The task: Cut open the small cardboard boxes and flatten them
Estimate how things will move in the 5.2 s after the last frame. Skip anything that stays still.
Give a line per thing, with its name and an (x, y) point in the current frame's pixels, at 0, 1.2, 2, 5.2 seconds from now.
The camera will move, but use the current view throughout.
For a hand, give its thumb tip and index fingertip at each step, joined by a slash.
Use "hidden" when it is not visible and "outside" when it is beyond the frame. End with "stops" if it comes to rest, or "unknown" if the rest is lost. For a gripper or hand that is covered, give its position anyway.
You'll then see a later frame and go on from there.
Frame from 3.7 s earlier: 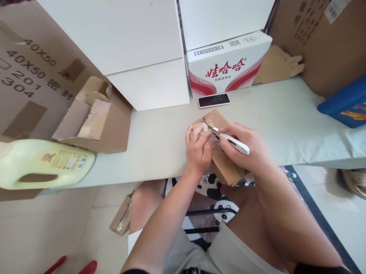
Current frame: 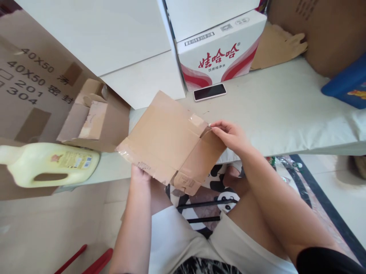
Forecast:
small taped cardboard box: (172, 143) (276, 70) (266, 40) hidden
small taped cardboard box: (94, 123) (94, 123) (94, 123) (188, 138)
left hand: (134, 146)/(141, 142) (177, 151)/(176, 143) (176, 150)/(176, 143) (175, 158)/(165, 129)
right hand: (211, 129)/(210, 125) (283, 121)/(293, 126) unknown

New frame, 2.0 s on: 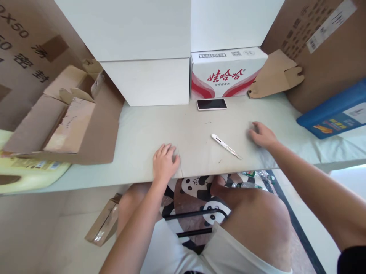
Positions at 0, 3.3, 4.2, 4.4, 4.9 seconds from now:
small taped cardboard box: (69, 129) (190, 145) (194, 147) stops
left hand: (176, 156)/(177, 149) (185, 166)/(174, 133) (179, 148)/(174, 143) (193, 140)/(185, 126) (183, 141)/(184, 133)

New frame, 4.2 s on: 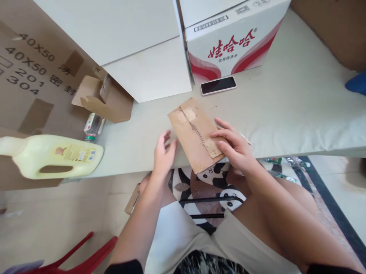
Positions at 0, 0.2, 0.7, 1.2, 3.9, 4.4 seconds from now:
white utility knife: (244, 139) (238, 135) (231, 129) (309, 100) (228, 126) (228, 126)
small taped cardboard box: (196, 135) (201, 135) (201, 136) (215, 135) (194, 132) (197, 134)
left hand: (176, 138)/(173, 133) (186, 129)/(181, 115) (177, 130)/(182, 122) (191, 125)/(195, 120) (155, 133)/(170, 129) (174, 152)/(168, 137)
right hand: (216, 142)/(211, 138) (218, 142)/(211, 138) (236, 135)/(237, 129) (276, 108)/(292, 101) (238, 129)/(222, 128) (215, 159)/(209, 141)

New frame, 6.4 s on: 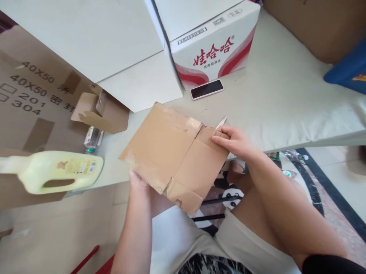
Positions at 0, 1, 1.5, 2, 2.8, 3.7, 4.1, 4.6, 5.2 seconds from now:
small taped cardboard box: (174, 158) (187, 142) (260, 77) (208, 29) hidden hidden hidden hidden hidden
small brown cardboard box: (102, 113) (102, 113) (102, 113) (102, 113) (102, 113) (163, 140) (173, 135) (177, 141) (165, 120)
right hand: (211, 138)/(214, 139) (208, 153)/(208, 149) (252, 123)/(265, 123) unknown

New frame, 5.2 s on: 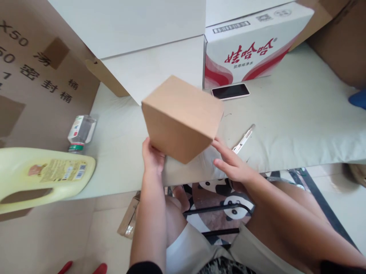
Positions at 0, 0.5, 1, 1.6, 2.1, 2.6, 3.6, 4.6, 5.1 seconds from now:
white utility knife: (243, 141) (243, 141) (243, 141) (243, 141) (242, 139) (239, 121) (207, 150) (236, 158) (238, 130)
small brown cardboard box: (182, 119) (201, 124) (186, 147) (187, 151) (189, 152) (201, 154) (209, 158) (212, 156) (210, 142)
left hand: (149, 136)/(157, 135) (190, 146)/(189, 153) (157, 149)/(148, 124) (162, 143)/(163, 131) (158, 145)/(160, 135) (167, 145)/(169, 136) (181, 151)/(182, 139) (181, 151)/(181, 139) unknown
right hand: (212, 162)/(202, 140) (229, 153)/(221, 144) (223, 172)/(213, 171) (216, 167)/(210, 172) (232, 147)/(235, 148) (234, 137)/(232, 122) (200, 154)/(191, 145) (223, 152)/(212, 153) (228, 141)/(229, 132)

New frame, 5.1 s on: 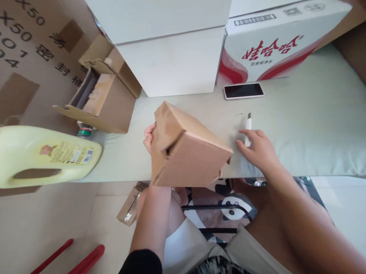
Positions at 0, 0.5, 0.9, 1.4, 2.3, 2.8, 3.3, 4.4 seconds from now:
white utility knife: (248, 130) hidden hidden hidden hidden hidden hidden (236, 132)
small brown cardboard box: (216, 140) (218, 128) (222, 124) (218, 121) (216, 121) (210, 143) (197, 130) outside
right hand: (237, 141)/(238, 132) (235, 147)/(234, 134) (224, 149)/(230, 139) (226, 146)/(232, 139) (239, 138)/(237, 140) (251, 141)/(241, 135) (246, 136)/(251, 125) unknown

